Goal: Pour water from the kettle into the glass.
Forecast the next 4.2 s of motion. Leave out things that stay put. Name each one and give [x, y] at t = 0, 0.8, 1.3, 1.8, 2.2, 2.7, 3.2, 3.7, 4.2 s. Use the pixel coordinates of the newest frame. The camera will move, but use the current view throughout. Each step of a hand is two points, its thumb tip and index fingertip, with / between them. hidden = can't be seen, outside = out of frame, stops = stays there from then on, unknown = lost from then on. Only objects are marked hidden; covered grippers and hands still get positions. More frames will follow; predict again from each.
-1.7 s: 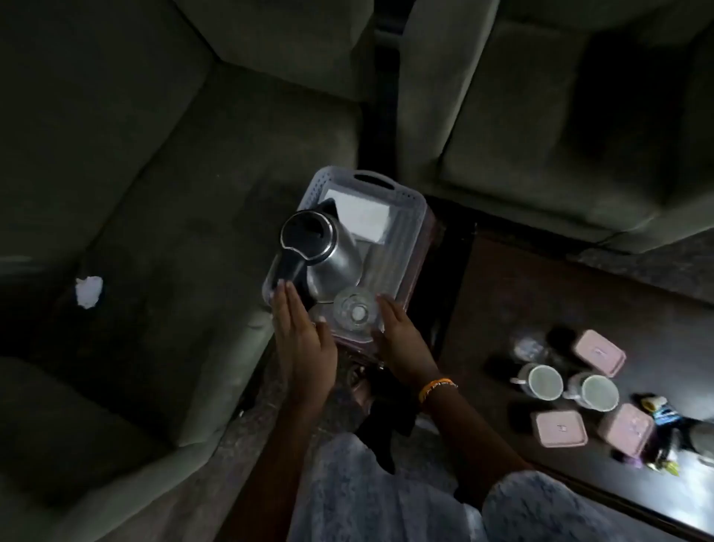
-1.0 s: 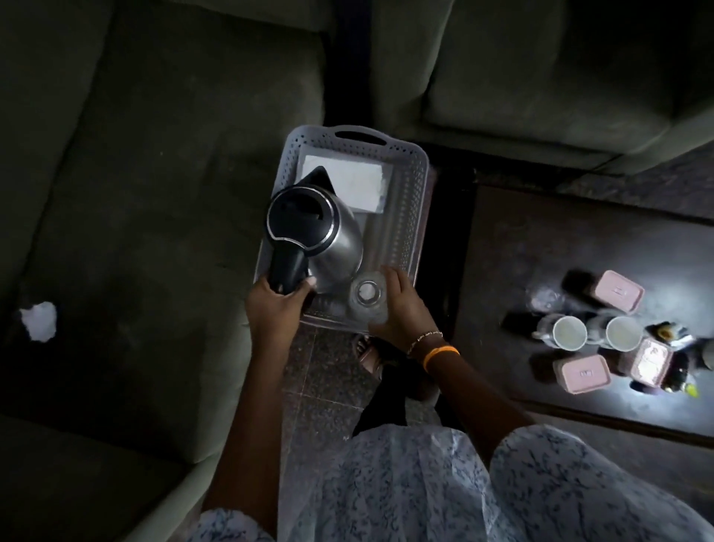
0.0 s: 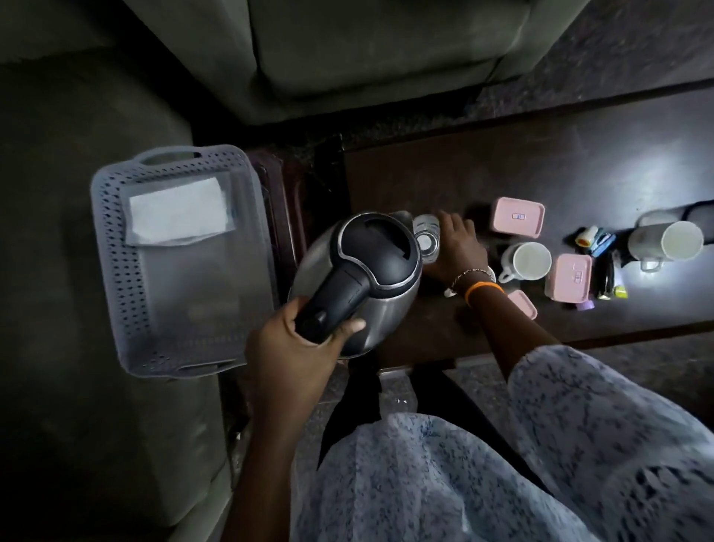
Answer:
steel electric kettle: [359, 279] [401, 294] [411, 287] [417, 281] [418, 279] [416, 283] [410, 287] stops
left hand: [368, 323]/[332, 306] [406, 309]/[384, 321] [422, 284]/[390, 307] [432, 274]/[398, 299] [439, 271]/[407, 293] [433, 270]/[405, 296] [434, 269]/[400, 287] [439, 268]/[400, 280] [441, 265]/[405, 276]
right hand: [415, 260]/[434, 212] [443, 264]/[446, 213] stops

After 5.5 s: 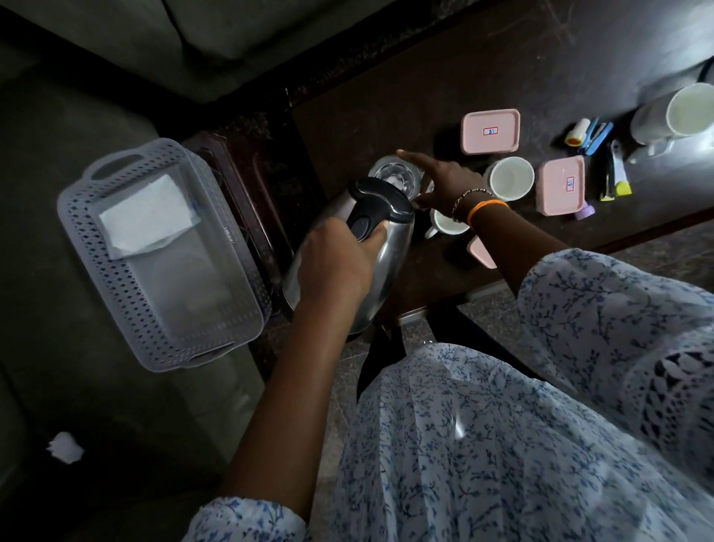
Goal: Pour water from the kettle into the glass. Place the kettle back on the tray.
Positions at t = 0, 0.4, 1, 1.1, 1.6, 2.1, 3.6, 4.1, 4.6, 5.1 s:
steel electric kettle: [357, 248] [357, 247] [355, 246] [355, 247] [355, 246] [355, 246] [161, 281] [156, 280] [165, 285] [167, 292]
clear drinking glass: [396, 178] [396, 176] [396, 176] [396, 176] [396, 176] [397, 176] [392, 185] [392, 185] [392, 185] [384, 187]
left hand: [386, 214]/[354, 231] [388, 212]/[356, 222] [387, 212]/[354, 226] [387, 213]/[354, 227] [390, 213]/[357, 227] [387, 214]/[356, 227] [87, 424]/[111, 396] [108, 370]/[108, 364] [135, 360]/[100, 367] [329, 264]/[320, 244]
right hand: [413, 201]/[402, 151] [413, 200]/[403, 150] [413, 199]/[404, 151] [413, 200]/[404, 150] [413, 200]/[404, 151] [414, 200]/[403, 149] [250, 266]/[238, 262] [251, 285]/[250, 277] [253, 277]/[242, 266] [395, 200]/[373, 159]

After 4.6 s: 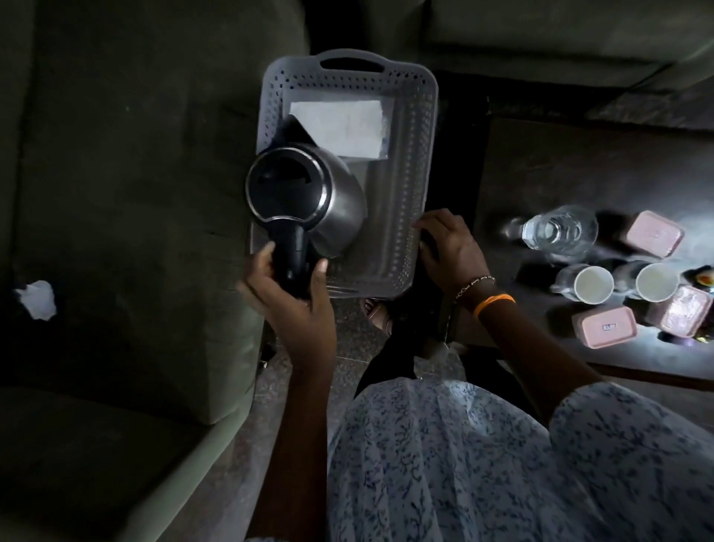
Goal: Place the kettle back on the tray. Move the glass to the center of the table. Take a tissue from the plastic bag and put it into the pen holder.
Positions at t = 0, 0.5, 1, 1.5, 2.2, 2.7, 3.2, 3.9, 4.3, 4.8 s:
clear drinking glass: [561, 231] [554, 231] [681, 190] outside outside stops
clear zip bag of tissues: [340, 129] [340, 129] [340, 129] [340, 129] [340, 129] [340, 129] [352, 127] [683, 257] outside outside
left hand: [325, 258]/[276, 245] [544, 272]/[545, 250] [681, 262]/[692, 256] [683, 271]/[699, 271] [586, 249]/[596, 237] [389, 242]/[390, 229] [386, 241]/[392, 241] [661, 301]/[662, 281] outside outside
right hand: [426, 242]/[418, 226] [563, 246]/[565, 202] [677, 213]/outside outside [629, 228]/[628, 194] [386, 196]/[375, 171] [400, 149]/[388, 135] outside outside outside

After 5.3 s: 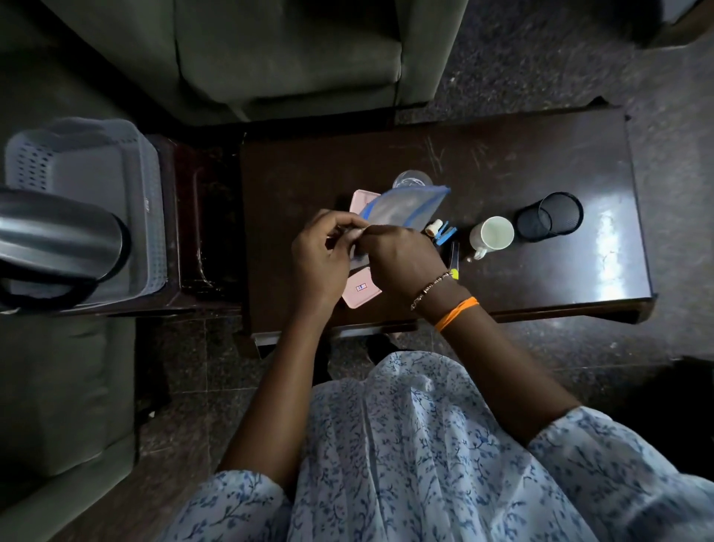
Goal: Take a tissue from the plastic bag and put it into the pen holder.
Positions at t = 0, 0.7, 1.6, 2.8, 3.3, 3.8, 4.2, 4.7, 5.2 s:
clear zip bag of tissues: [399, 212] [394, 229] [372, 243] [321, 225] [338, 220] [362, 235] [367, 224] [437, 239] [451, 243]
white tissue: hidden hidden hidden [371, 229] [402, 243] [413, 242] [422, 225] [576, 203] [564, 209]
left hand: [355, 231]/[364, 226] [353, 220]/[369, 212] [344, 243]/[355, 231] [350, 228]/[351, 232] [380, 233]/[369, 213] [389, 238]/[393, 245] [400, 233]/[394, 233] [469, 252]/[472, 239] [480, 255]/[489, 243]
right hand: [372, 251]/[359, 245] [364, 268]/[367, 256] [367, 241]/[364, 245] [378, 238]/[375, 208] [401, 242]/[418, 236] [415, 211]/[410, 216] [421, 233]/[431, 223] [592, 214]/[586, 211] [589, 207]/[582, 203]

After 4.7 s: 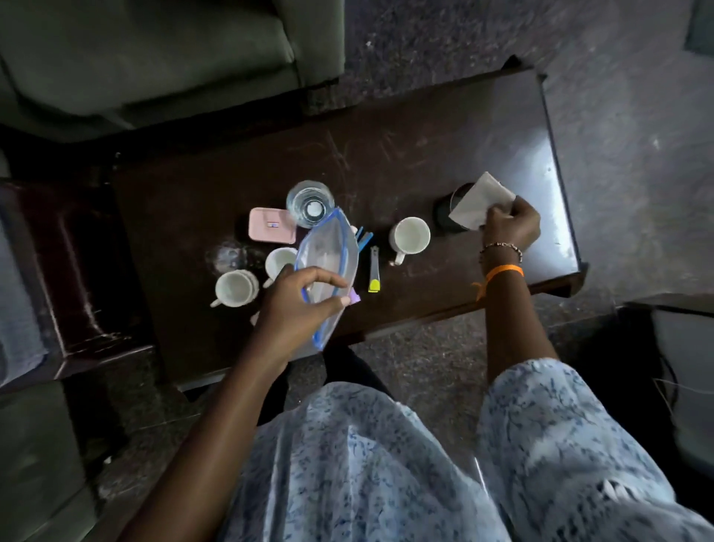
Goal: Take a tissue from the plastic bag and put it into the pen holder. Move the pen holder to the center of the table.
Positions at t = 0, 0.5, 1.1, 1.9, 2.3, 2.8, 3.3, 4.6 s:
clear zip bag of tissues: [326, 274] [345, 275] [352, 277] [360, 270] [348, 263] [318, 306] [278, 312] [206, 251]
white tissue: [481, 201] [476, 203] [472, 204] [469, 213] stops
left hand: [349, 296]/[349, 283] [370, 290]/[374, 278] [374, 292]/[377, 281] [358, 308]/[359, 284] [303, 271]/[302, 223] [259, 308]/[257, 272] [199, 336]/[202, 329] [278, 271]/[287, 268]
right hand: [497, 213]/[493, 208] [498, 199]/[494, 193] [488, 211]/[476, 197] [450, 230]/[444, 200] [383, 261]/[379, 255] [343, 316]/[344, 263] [287, 305]/[294, 298] [378, 256]/[368, 249]

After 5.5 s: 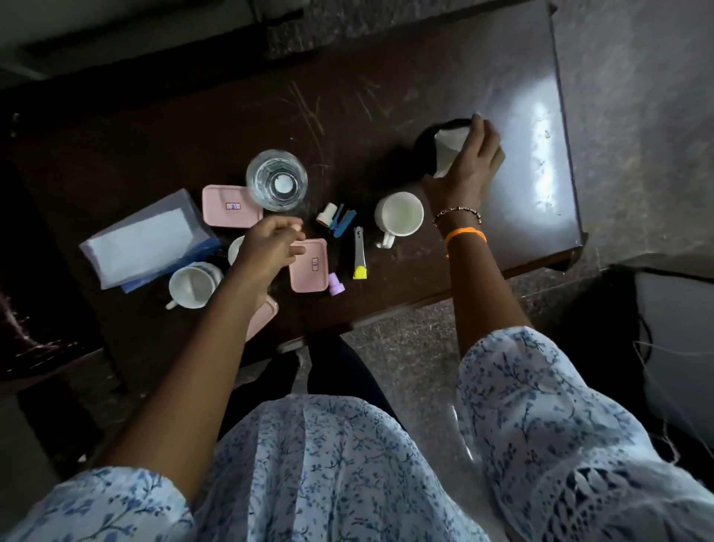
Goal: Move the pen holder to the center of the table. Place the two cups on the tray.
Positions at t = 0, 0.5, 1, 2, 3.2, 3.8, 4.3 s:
white tissue: [450, 149] [342, 166] [327, 163] [332, 169] [332, 169] hidden hidden
black mesh pen holder: [448, 150] [345, 165] [330, 162] [334, 167] [334, 167] hidden hidden
small white cup: [194, 285] [194, 285] [194, 285] [194, 285] [38, 360] outside outside
small white cup: [239, 250] [239, 250] [239, 250] [239, 250] [113, 293] outside outside
left hand: [293, 229]/[302, 221] [278, 232]/[259, 197] [271, 232]/[255, 196] [224, 308]/[237, 299] [62, 380]/[71, 365] outside outside
right hand: [430, 173]/[478, 116] [334, 192]/[359, 128] [318, 191]/[341, 125] [290, 257]/[302, 228] [122, 327]/[129, 316] outside outside

